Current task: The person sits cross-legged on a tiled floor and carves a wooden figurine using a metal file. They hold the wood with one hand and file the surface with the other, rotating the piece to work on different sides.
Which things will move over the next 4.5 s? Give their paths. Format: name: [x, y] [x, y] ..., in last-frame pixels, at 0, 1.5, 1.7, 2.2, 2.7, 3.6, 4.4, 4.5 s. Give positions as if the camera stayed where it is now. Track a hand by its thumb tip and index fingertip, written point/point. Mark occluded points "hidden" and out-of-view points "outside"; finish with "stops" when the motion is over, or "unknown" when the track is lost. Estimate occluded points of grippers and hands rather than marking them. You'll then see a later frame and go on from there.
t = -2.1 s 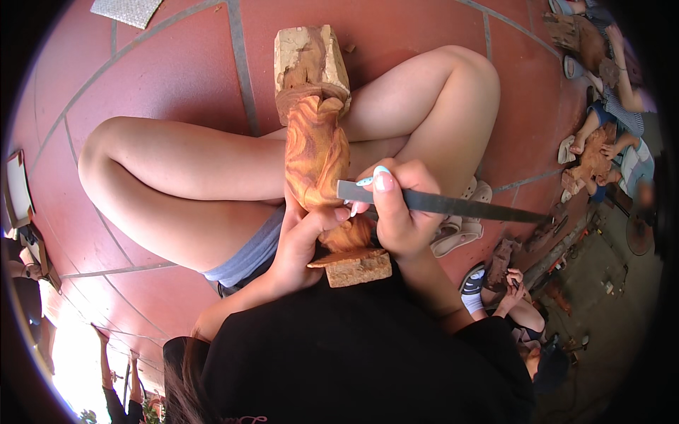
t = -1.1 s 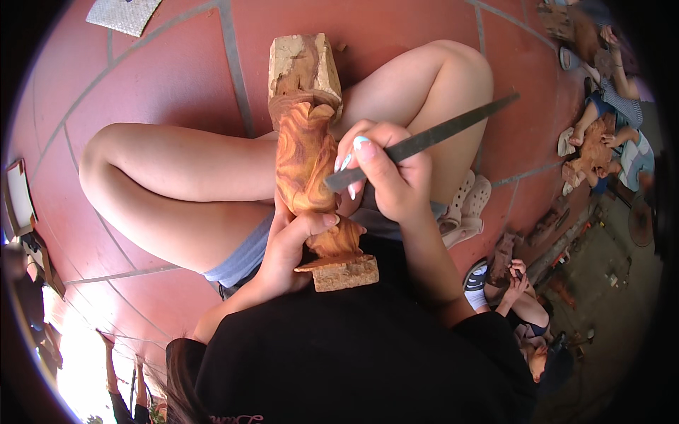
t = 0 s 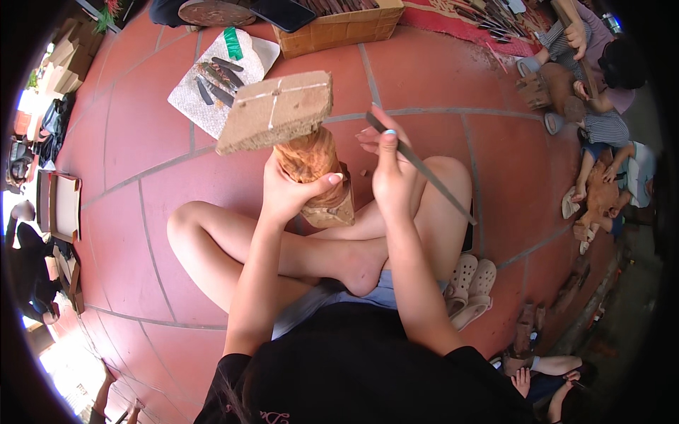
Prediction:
carved wooden figurine: [308, 159] [407, 209] [403, 209] [404, 214] [418, 214] [414, 220] [411, 209] [410, 210]
flat metal file: [420, 166] [467, 177] [456, 181] [458, 184] [478, 183] [477, 197] [465, 223] [460, 225]
left hand: [337, 177]/[315, 142] [420, 214]/[411, 204] [416, 214]/[408, 204] [416, 219]/[410, 210] [430, 219]/[420, 210] [424, 224]/[418, 218] [417, 220]/[414, 202] [416, 221]/[413, 202]
right hand: [384, 130]/[374, 114] [440, 188]/[441, 185] [432, 193]/[432, 191] [434, 195]/[434, 194] [454, 190]/[453, 190] [449, 203]/[447, 200] [447, 220]/[441, 231] [444, 221]/[439, 231]

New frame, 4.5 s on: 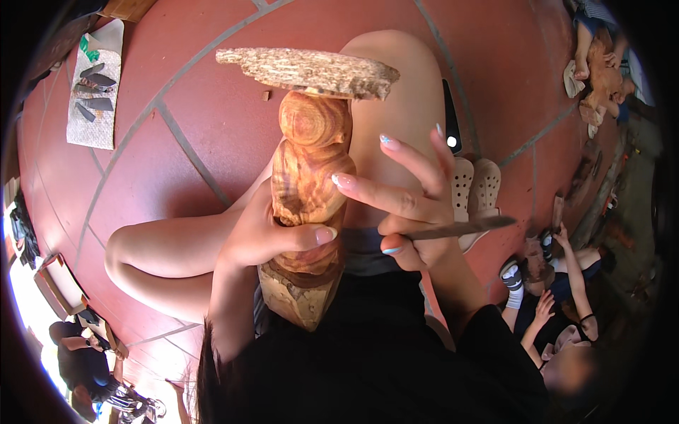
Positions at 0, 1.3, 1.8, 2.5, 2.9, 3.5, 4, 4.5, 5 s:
carved wooden figurine: [309, 196] [284, 221] [261, 220] [252, 225] [250, 231] [252, 241] [257, 242] [253, 255] [247, 279]
flat metal file: [454, 229] [440, 171] [402, 195] [367, 203] [377, 214] [371, 233] [379, 266] [377, 250] [448, 218]
left hand: [322, 237]/[322, 162] [302, 259]/[301, 176] [287, 253]/[275, 187] [271, 261]/[254, 197] [266, 264]/[248, 202] [268, 273]/[252, 207] [272, 281]/[253, 210] [271, 297]/[252, 215] [270, 325]/[247, 228]
right hand: [394, 252]/[398, 234] [396, 181]/[379, 157] [287, 212]/[284, 211] [275, 219]/[269, 212] [269, 225]/[261, 223] [275, 235]/[268, 228] [278, 250]/[271, 246] [277, 261]/[271, 252] [290, 255]/[285, 235]

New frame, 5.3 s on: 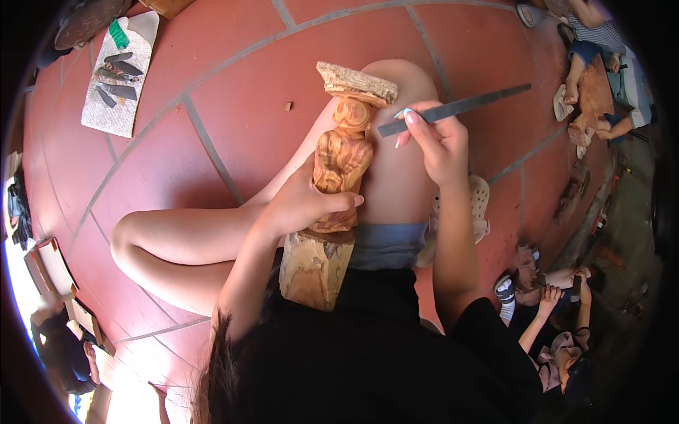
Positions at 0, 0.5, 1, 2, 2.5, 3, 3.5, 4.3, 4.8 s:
carved wooden figurine: [339, 180] [371, 100] [262, 163] [283, 168] [291, 167] [290, 170] [277, 172] [237, 214] [176, 273]
flat metal file: [454, 108] [596, 128] [462, 229] [446, 238] [419, 248] [430, 270] [399, 238] [429, 219] [306, 250]
left hand: [360, 201]/[348, 156] [416, 149]/[375, 72] [301, 203]/[282, 133] [328, 198]/[298, 140] [344, 206]/[308, 140] [336, 202]/[308, 144] [322, 206]/[298, 149] [246, 244]/[230, 165] [130, 284]/[164, 223]
right hand: [412, 117]/[403, 118] [579, 121]/[555, 95] [314, 174]/[347, 137] [335, 171]/[350, 160] [364, 190]/[377, 185] [360, 197]/[371, 202] [332, 190]/[332, 178] [396, 164]/[345, 185] [256, 216]/[245, 250]

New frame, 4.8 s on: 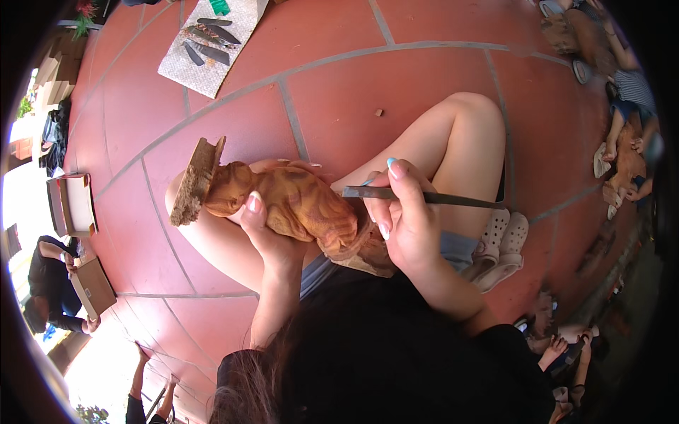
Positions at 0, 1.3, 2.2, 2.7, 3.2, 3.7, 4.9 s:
carved wooden figurine: [292, 205] [301, 217] [358, 174] [399, 178] [443, 164] [434, 173] [445, 169]
flat metal file: [426, 197] [427, 300] [518, 223] [495, 162] [502, 133] [499, 137] [512, 137]
left hand: [244, 200]/[288, 162] [236, 292]/[336, 175] [232, 200]/[387, 128] [383, 107]/[425, 139] [440, 111]/[455, 133] [436, 117]/[446, 133] [445, 127]/[454, 139]
right hand: [398, 167]/[376, 192] [359, 274]/[381, 265] [491, 202]/[486, 191] [458, 151]/[451, 153] [469, 136]/[467, 141] [465, 141]/[460, 140] [488, 136]/[484, 143]

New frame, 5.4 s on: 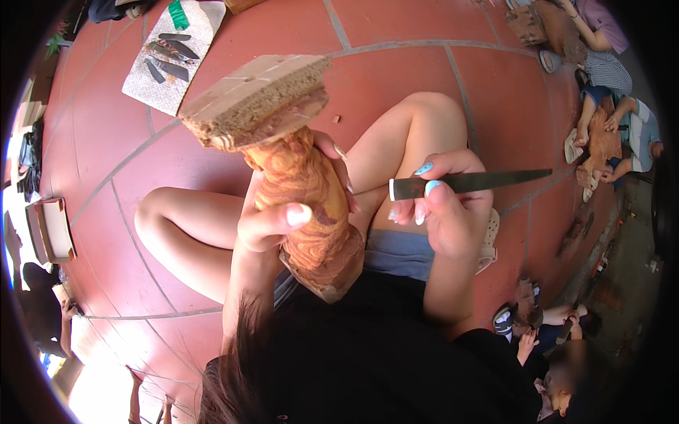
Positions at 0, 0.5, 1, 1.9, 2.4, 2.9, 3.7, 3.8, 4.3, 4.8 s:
carved wooden figurine: [302, 191] [244, 187] [267, 187] [296, 188] [299, 197] [262, 213] [211, 272] [210, 263] [263, 242] [296, 207]
flat metal file: [471, 182] [361, 213] [388, 234] [402, 257] [390, 294] [380, 345] [365, 315] [355, 310] [397, 307] [409, 285]
left hand: [298, 216]/[335, 143] [158, 181]/[240, 126] [197, 200]/[259, 135] [240, 245]/[310, 140] [226, 238]/[267, 137] [200, 284]/[231, 149] [133, 286]/[185, 227] [133, 266]/[190, 211] [199, 256]/[227, 184] [276, 208]/[274, 140]
right hand: [428, 183]/[422, 171] [288, 205]/[305, 178] [315, 203]/[334, 188] [351, 217]/[366, 207] [347, 245]/[355, 236] [320, 290]/[336, 282] [328, 266]/[300, 239] [323, 262]/[300, 235] [381, 255]/[348, 212] [399, 237]/[371, 190]

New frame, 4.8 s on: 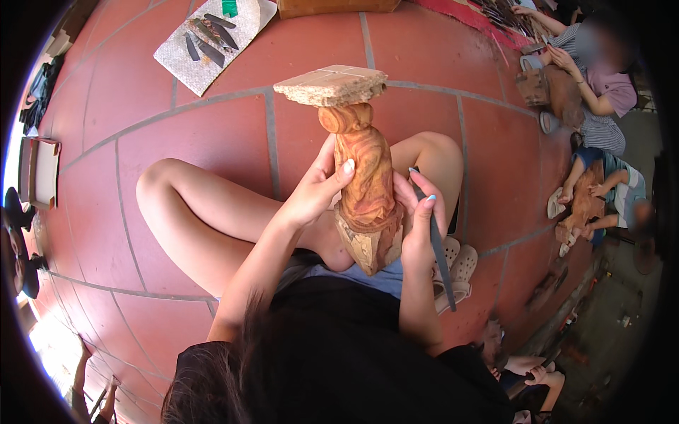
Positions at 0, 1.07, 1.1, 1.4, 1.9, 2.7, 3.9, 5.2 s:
carved wooden figurine: [363, 175] [371, 147] [369, 143] [350, 157] [336, 153] [341, 167] [349, 149] [366, 169]
flat metal file: [436, 242] [440, 202] [442, 199] [417, 195] [441, 149] [416, 184] [400, 165] [420, 171]
left hand: [357, 168]/[347, 127] [382, 180]/[368, 130] [382, 179]/[371, 134] [348, 160]/[352, 150] [333, 152]/[343, 146] [326, 157]/[337, 148] [335, 131]/[353, 136] [354, 150]/[370, 161]
right hand: [437, 200]/[413, 175] [441, 171]/[417, 150] [444, 172]/[418, 149] [430, 175]/[396, 156] [444, 149]/[440, 127] [434, 186]/[406, 169] [387, 163]/[380, 165] [388, 175]/[387, 176]

